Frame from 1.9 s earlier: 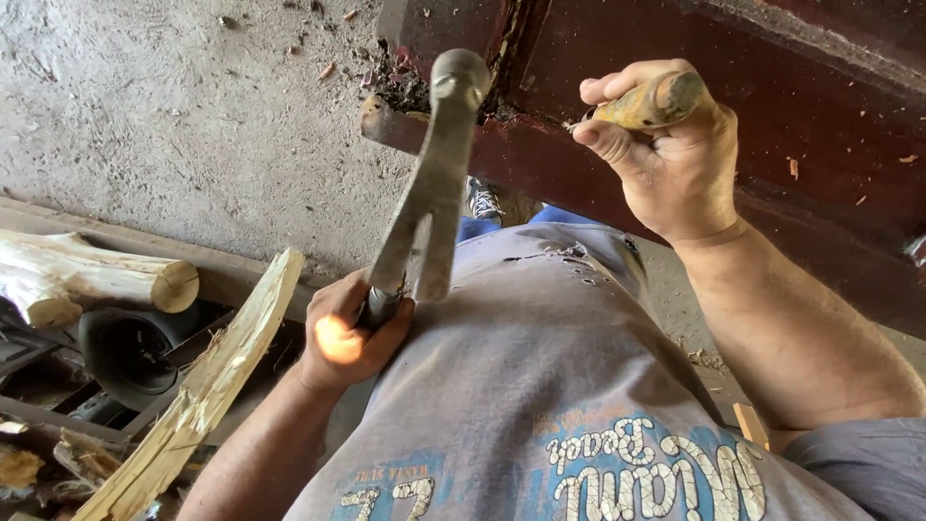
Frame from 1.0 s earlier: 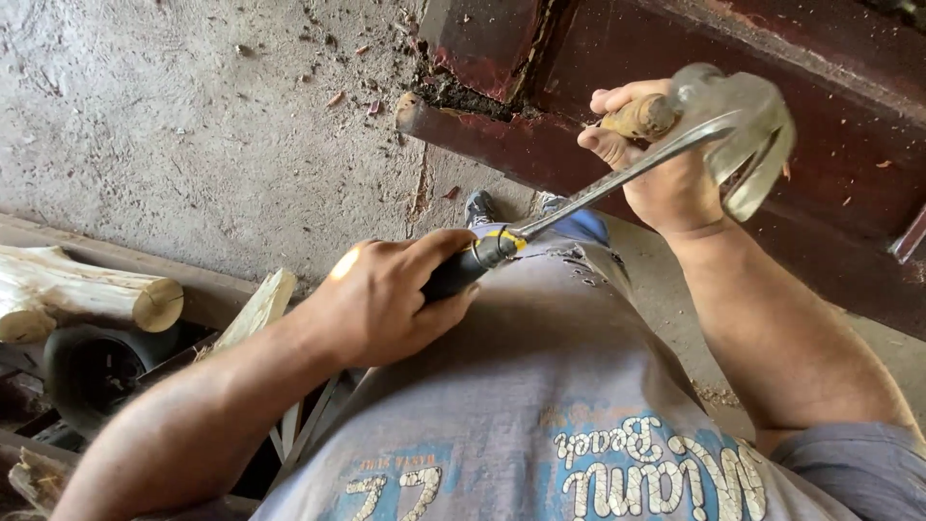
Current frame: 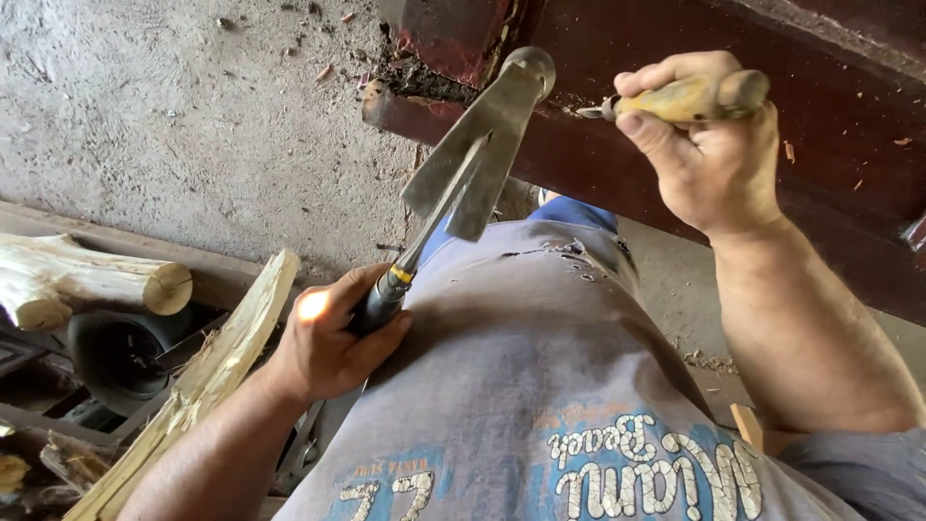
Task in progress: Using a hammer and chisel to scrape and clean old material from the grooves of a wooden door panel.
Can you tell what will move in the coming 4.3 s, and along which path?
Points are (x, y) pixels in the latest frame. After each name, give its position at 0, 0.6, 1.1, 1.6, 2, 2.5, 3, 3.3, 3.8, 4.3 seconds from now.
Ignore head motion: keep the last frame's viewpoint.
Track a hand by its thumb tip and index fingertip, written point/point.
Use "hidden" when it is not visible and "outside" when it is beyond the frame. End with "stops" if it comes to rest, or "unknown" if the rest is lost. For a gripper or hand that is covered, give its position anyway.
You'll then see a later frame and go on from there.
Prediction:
steel claw hammer with black and yellow grip: (446, 205) (471, 207) (557, 190) (599, 190) (562, 230) (456, 192) (474, 196) (497, 202) (553, 228) (533, 195)
chisel with worn yellow wooden handle: (676, 101) (663, 89) (639, 88) (648, 94) (626, 118) (727, 97) (676, 102) (675, 93) (632, 109) (608, 117)
left hand: (404, 323)/(388, 270) (411, 308)/(397, 255) (438, 294)/(439, 244) (448, 300)/(454, 258) (431, 308)/(436, 257) (402, 300)/(396, 245) (414, 304)/(409, 250) (422, 300)/(417, 243) (429, 308)/(439, 262) (420, 285)/(429, 241)
right hand: (626, 108)/(649, 82) (607, 102)/(629, 80) (620, 111)/(626, 204) (591, 118)/(611, 91) (580, 142)/(592, 119) (662, 95)/(688, 68) (620, 113)/(641, 93) (623, 104)/(645, 88) (615, 129)/(607, 104) (585, 160)/(591, 139)

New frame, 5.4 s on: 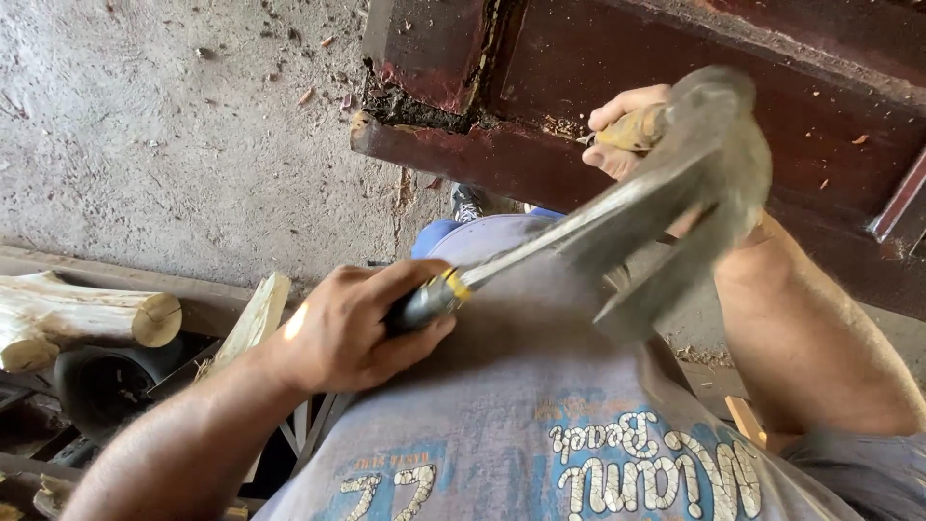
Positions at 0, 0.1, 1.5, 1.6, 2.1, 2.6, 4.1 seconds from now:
steel claw hammer with black and yellow grip: (564, 232) (543, 223) (459, 207) (464, 213) (476, 213) (543, 247) (454, 218)
chisel with worn yellow wooden handle: (631, 132) (617, 132) (694, 141) (685, 142) (668, 135) (626, 146) (722, 181)
left hand: (446, 321)/(451, 276) (447, 316)/(453, 273) (406, 316)/(403, 272) (410, 316)/(408, 271) (415, 314)/(416, 262) (434, 326)/(439, 283) (409, 326)/(405, 283)
right hand: (591, 145)/(604, 129) (589, 154)/(599, 125) (649, 149)/(666, 118) (642, 148)/(659, 119) (622, 141)/(641, 114) (647, 158)/(612, 137) (675, 193)/(697, 158)

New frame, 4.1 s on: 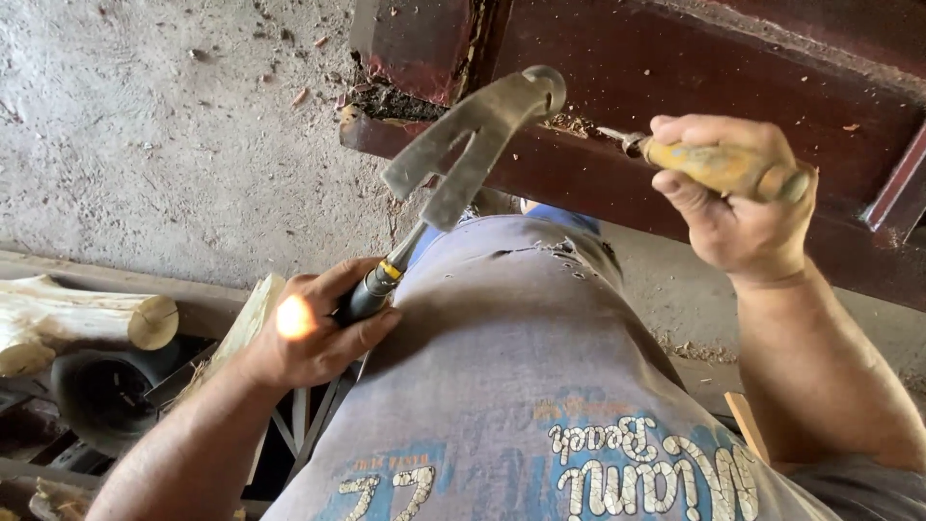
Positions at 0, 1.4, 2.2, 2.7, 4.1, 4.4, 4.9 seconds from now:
steel claw hammer with black and yellow grip: (438, 207) (579, 197) (501, 205) (456, 188) (584, 230) (517, 198) (506, 209)
chisel with worn yellow wooden handle: (705, 162) (637, 131) (629, 188) (690, 148) (644, 140) (700, 144) (674, 133)
left hand: (394, 317)/(390, 274) (453, 310)/(458, 266) (421, 307)/(425, 259) (412, 307)/(404, 275) (459, 299)/(466, 253) (430, 290)/(437, 244) (431, 314)/(434, 271)
right hand: (658, 176)/(679, 140) (605, 148)/(623, 148) (596, 182)/(608, 174) (650, 155)/(651, 136) (607, 174)/(617, 128) (650, 131)/(656, 131) (631, 148)/(657, 121)

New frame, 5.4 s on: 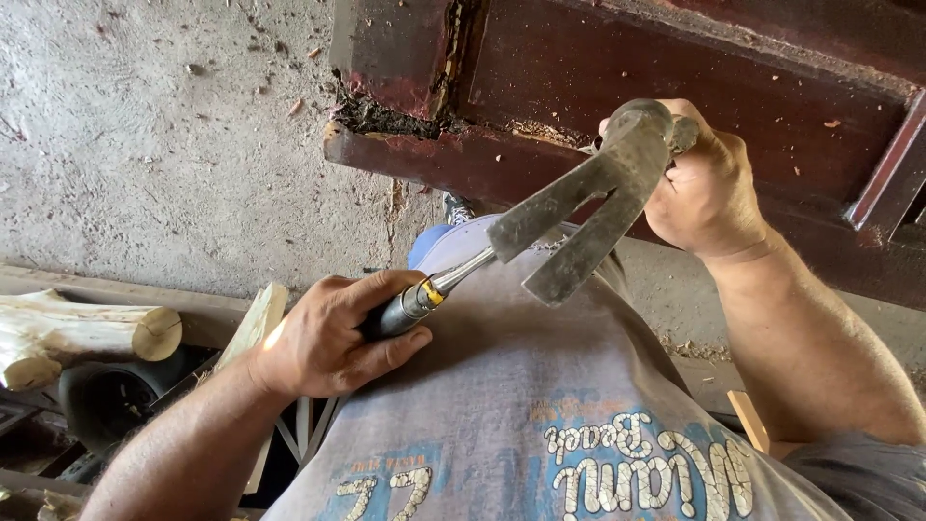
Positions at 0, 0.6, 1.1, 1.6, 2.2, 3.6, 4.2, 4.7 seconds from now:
steel claw hammer with black and yellow grip: (514, 243) (547, 244) (539, 233) (501, 199) (503, 187) (444, 240) (500, 218) (592, 220)
chisel with worn yellow wooden handle: (677, 136) (630, 160) (652, 153) (668, 149) (645, 130) (683, 165) (688, 137) (653, 144)
left hand: (423, 338)/(429, 294) (444, 348)/(450, 299) (434, 335)/(449, 285) (416, 319)/(426, 270) (422, 312)/(427, 261) (380, 343)/(379, 287) (440, 323)/(437, 264) (478, 314)/(479, 269)
right hand: (617, 149)/(617, 135) (576, 260)/(595, 309) (581, 162)/(595, 165) (622, 150)/(634, 145) (595, 146)/(618, 144) (646, 166)/(650, 167) (645, 154)/(658, 133) (625, 170)/(646, 131)

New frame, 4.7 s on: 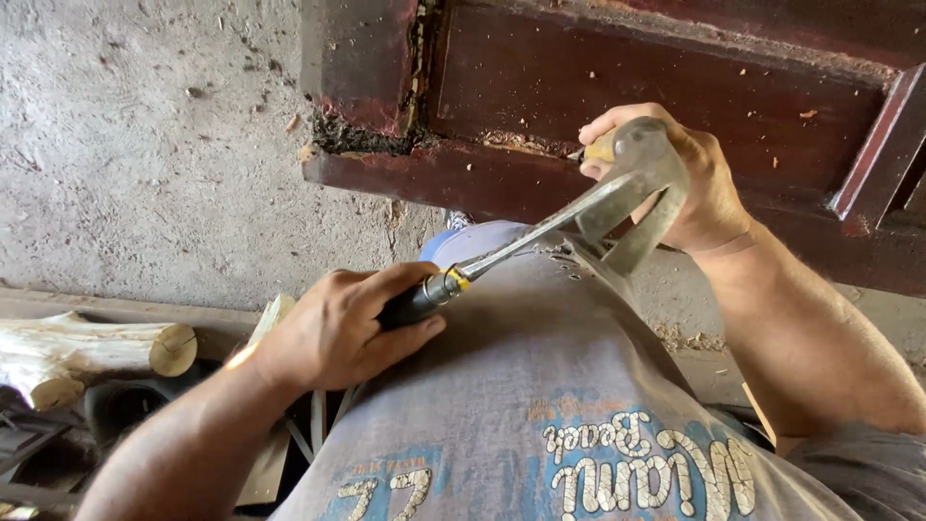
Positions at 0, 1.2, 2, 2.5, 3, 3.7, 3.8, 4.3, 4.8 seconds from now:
steel claw hammer with black and yellow grip: (543, 229) (507, 213) (565, 197) (547, 180) (537, 202) (473, 197) (473, 198) (494, 199) (526, 204)
chisel with worn yellow wooden handle: (603, 149) (658, 127) (635, 136) (620, 142) (614, 179) (671, 151) (671, 148) (671, 139) (680, 134)
left hand: (435, 326)/(437, 281) (424, 321)/(428, 269) (446, 317)/(452, 265) (437, 306)/(442, 275) (435, 321)/(440, 289) (412, 328)/(412, 279) (415, 326)/(415, 276) (426, 324)/(429, 267) (438, 329)/(444, 278)
right hand: (580, 176)/(594, 137) (609, 152)/(625, 124) (613, 146)/(617, 153) (596, 158)/(598, 136) (589, 200)/(595, 174) (629, 164)/(640, 136) (630, 161)/(642, 132) (630, 152)/(637, 138) (632, 164)/(649, 162)

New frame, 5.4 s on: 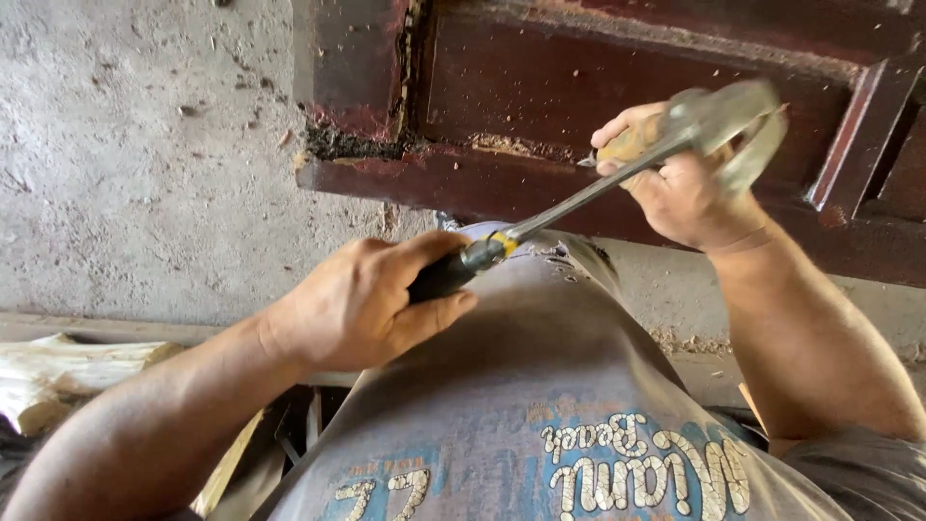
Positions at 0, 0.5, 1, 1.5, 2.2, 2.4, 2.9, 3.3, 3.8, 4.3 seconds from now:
steel claw hammer with black and yellow grip: (586, 195) (570, 199) (480, 222) (438, 232) (522, 215) (540, 232) (527, 235) (523, 231) (618, 225) (599, 255)
chisel with worn yellow wooden handle: (629, 145) (624, 160) (596, 222) (751, 258) (780, 133) (739, 123) (706, 124) (691, 131) hidden hidden
left hand: (465, 308)/(461, 281) (447, 332)/(451, 295) (404, 336)/(415, 292) (387, 338)/(389, 293) (519, 324)/(497, 285) (559, 342)/(532, 315) (541, 349)/(520, 315) (521, 349)/(504, 310) (564, 379)/(547, 319) (547, 378)/(538, 322)
right hand: (604, 160)/(608, 163) (607, 172)/(604, 154) (585, 237)/(573, 228) (716, 255)/(736, 235) (749, 143)/(727, 142) (710, 142)/(720, 143) (675, 156)/(686, 122) (655, 163)/(672, 133) (648, 172)/(669, 123) (652, 179)/(663, 177)

